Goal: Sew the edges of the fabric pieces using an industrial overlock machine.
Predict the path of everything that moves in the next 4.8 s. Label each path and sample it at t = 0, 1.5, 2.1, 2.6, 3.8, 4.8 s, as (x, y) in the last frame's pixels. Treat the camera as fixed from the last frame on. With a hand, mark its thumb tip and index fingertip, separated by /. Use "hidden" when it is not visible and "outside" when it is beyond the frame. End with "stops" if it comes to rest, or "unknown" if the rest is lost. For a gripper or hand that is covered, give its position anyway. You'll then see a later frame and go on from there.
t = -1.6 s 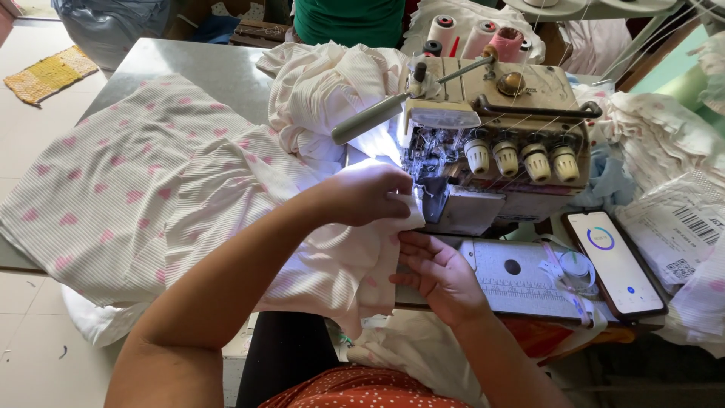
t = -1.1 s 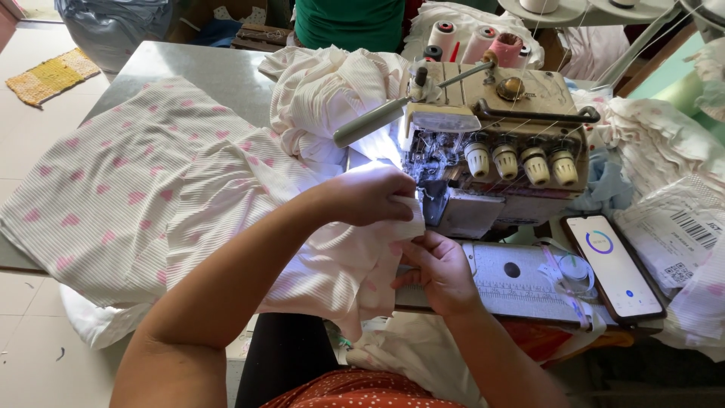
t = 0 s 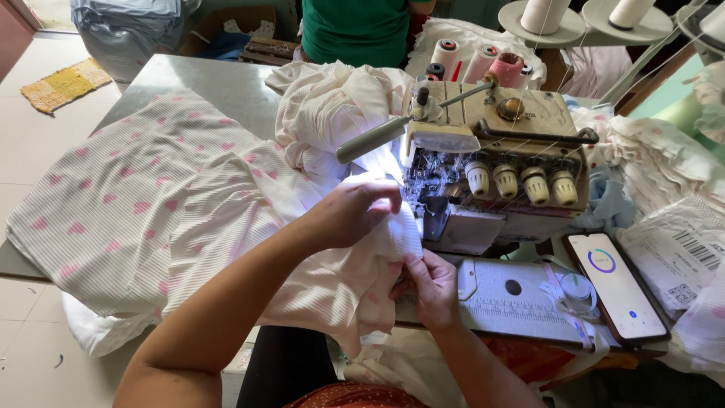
white ribbed fabric piece with pink hearts: (283, 221) (271, 236) (273, 229) (276, 235) (288, 241) (281, 238)
left hand: (390, 210)/(398, 209) (400, 261)/(409, 229) (390, 215)/(402, 210) (376, 282)/(368, 291) (405, 303)/(399, 299) (397, 276)/(397, 275)
right hand: (410, 256)/(400, 264) (407, 262)/(392, 273) (383, 281)/(394, 305) (395, 317)/(391, 316) (410, 317)/(390, 311) (392, 285)/(388, 292)

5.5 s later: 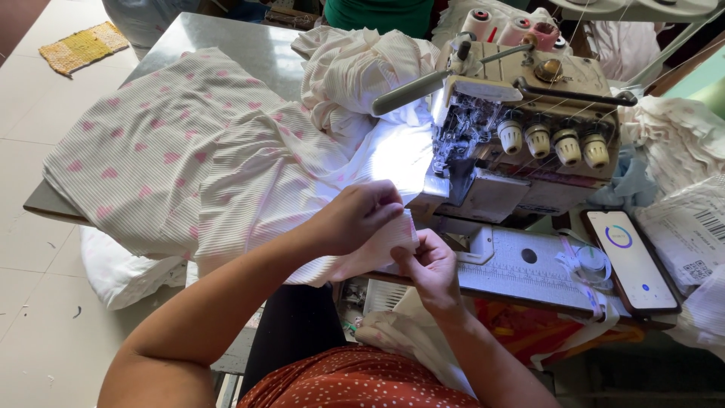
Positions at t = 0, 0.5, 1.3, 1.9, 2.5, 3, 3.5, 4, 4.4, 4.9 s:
white ribbed fabric piece with pink hearts: (300, 193) (302, 193) (304, 176) (314, 174) (305, 178) (296, 176) (270, 175) (318, 68) (387, 38) (362, 79)
left hand: (400, 206)/(396, 209) (401, 212)/(392, 212) (441, 201)/(440, 201) (432, 212)/(440, 173) (440, 192)/(436, 180) (427, 165)/(417, 148) (356, 200)/(351, 160) (336, 65)/(348, 38) (395, 2)/outside (325, 119)/(316, 127)
right hand: (393, 250)/(400, 248) (397, 256)/(406, 235) (447, 253)/(443, 247) (441, 232)/(437, 219) (440, 217)/(441, 199) (433, 216)/(442, 192) (435, 218)/(440, 198) (445, 219)/(445, 205) (442, 221)/(445, 202) (438, 221)/(444, 201)

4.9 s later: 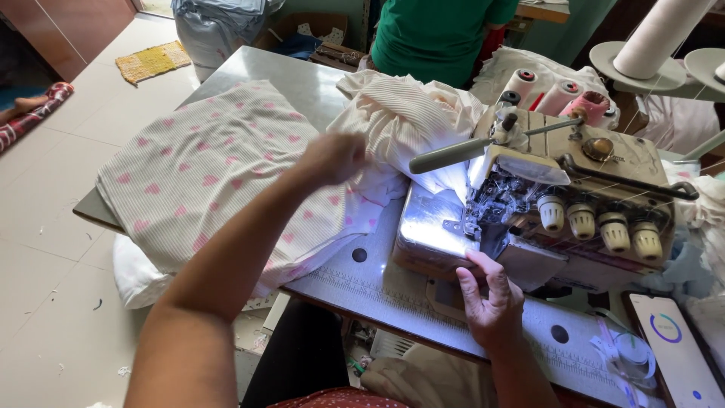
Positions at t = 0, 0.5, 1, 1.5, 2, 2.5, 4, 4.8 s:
white ribbed fabric piece with pink hearts: (227, 176) (258, 183) (296, 208) (299, 213) (323, 220) (323, 220) (323, 220) (308, 248)
white ribbed fabric piece with pink hearts: (431, 376) (431, 376) (431, 376) (431, 376) (450, 398) outside (341, 229) (321, 216)
left hand: (363, 157)/(353, 164) (285, 126)/(303, 133) (449, 250)/(457, 239) (443, 249)/(452, 232) (434, 398)/(432, 397) (430, 374)/(423, 376) (269, 194)/(317, 176) (463, 241)/(473, 238)
right hand: (464, 274)/(472, 254) (440, 278)/(435, 265) (392, 284)/(383, 285) (420, 308)/(414, 304) (467, 406)/(459, 400) outside (389, 347)/(386, 318) (438, 292)/(435, 279)

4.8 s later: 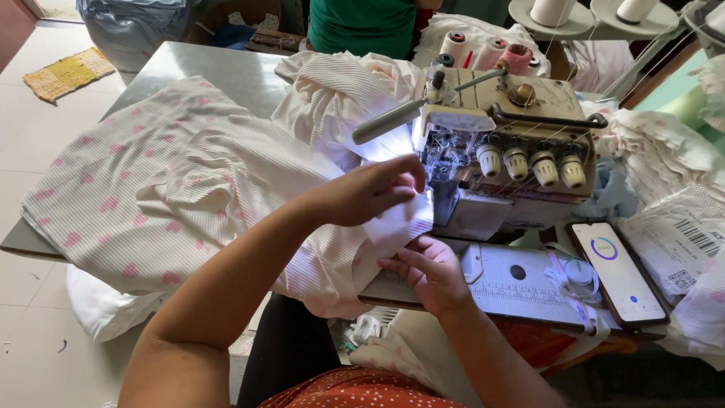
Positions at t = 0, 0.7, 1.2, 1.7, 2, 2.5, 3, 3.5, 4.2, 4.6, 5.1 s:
white ribbed fabric piece with pink hearts: (346, 96) (346, 96) (346, 96) (346, 96) (346, 96) (346, 96) (346, 96) (346, 96) (346, 96) (340, 97) (337, 109)
white ribbed fabric piece with pink hearts: (272, 232) (273, 226) (273, 227) (266, 224) (261, 225) (264, 238) (261, 240) (259, 233) (263, 231) (251, 227) (255, 229)
left hand: (412, 197)/(421, 193) (418, 196)/(431, 198) (419, 196)/(431, 198) (399, 202)/(411, 206) (403, 203)/(408, 205) (406, 266)/(420, 230) (417, 246)/(423, 214) (408, 224)/(415, 219) (378, 171)/(358, 137) (360, 137)/(373, 102) (344, 308)/(352, 301)
right hand: (401, 250)/(397, 239) (409, 239)/(405, 248) (416, 232)/(400, 243) (411, 250)/(399, 260) (410, 251)/(398, 259) (408, 267)/(395, 275) (418, 245)/(401, 257) (409, 242)/(392, 256) (435, 297)/(422, 307) (358, 320)/(354, 321) (382, 282)/(377, 282)

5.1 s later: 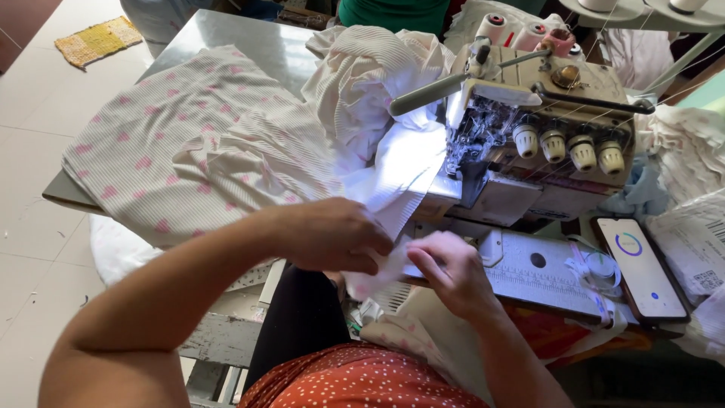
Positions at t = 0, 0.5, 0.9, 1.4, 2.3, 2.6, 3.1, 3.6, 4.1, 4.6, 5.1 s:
white ribbed fabric piece with pink hearts: (289, 193) (312, 194) (324, 212) (326, 214) (327, 212) (328, 212) (333, 205) (323, 196) (326, 187) (321, 186) (302, 186)
white ribbed fabric piece with pink hearts: (312, 170) (341, 184) (354, 186) (358, 185) (354, 183) (355, 183) (365, 175) (340, 162) (342, 152) (336, 148) (312, 149)
left hand: (374, 273)/(381, 267) (415, 264)/(421, 268) (474, 308)/(475, 306) (473, 262)/(465, 260) (462, 238)/(457, 240) (461, 235)/(456, 236) (452, 234)/(453, 230) (458, 180)/(459, 173) (448, 200)/(460, 171) (442, 193)/(438, 169) (445, 151)/(428, 136)
right hand: (409, 254)/(404, 255) (517, 291)/(519, 271) (471, 284)/(474, 273) (478, 275)/(467, 260) (464, 284)/(474, 266) (466, 283)/(462, 276) (466, 288)/(470, 278) (464, 224)/(470, 217) (453, 221)/(453, 211) (450, 204)/(451, 189) (450, 208)/(454, 188)

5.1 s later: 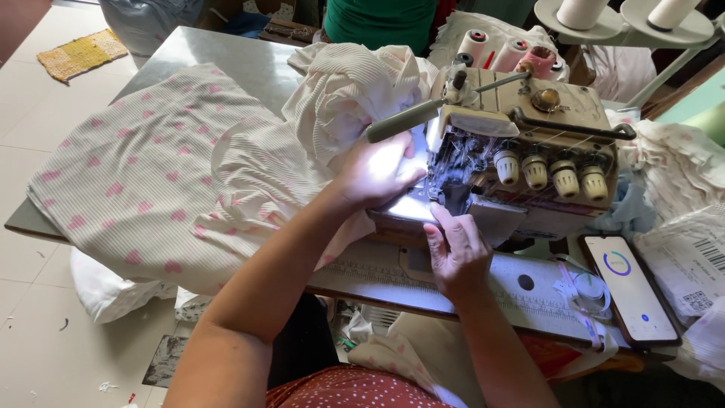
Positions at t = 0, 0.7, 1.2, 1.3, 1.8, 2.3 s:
white ribbed fabric piece with pink hearts: (278, 210) (301, 123) (367, 92) (358, 93) stops
white ribbed fabric piece with pink hearts: (283, 176) (300, 92) (353, 101) (339, 102) stops
white ribbed fabric piece with pink hearts: (145, 172) (145, 172) (145, 172) (145, 172) (195, 175) (246, 209)
left hand: (424, 171)/(407, 156) (286, 60)/(291, 43) (355, 79)/(342, 40) (323, 92)/(313, 91) (236, 127)/(250, 127) (407, 226)/(412, 214)
right hand: (430, 229)/(434, 208) (434, 233)/(434, 220) (431, 233)/(432, 220) (430, 234)/(431, 220) (433, 235)/(434, 221) (351, 274)/(351, 243)

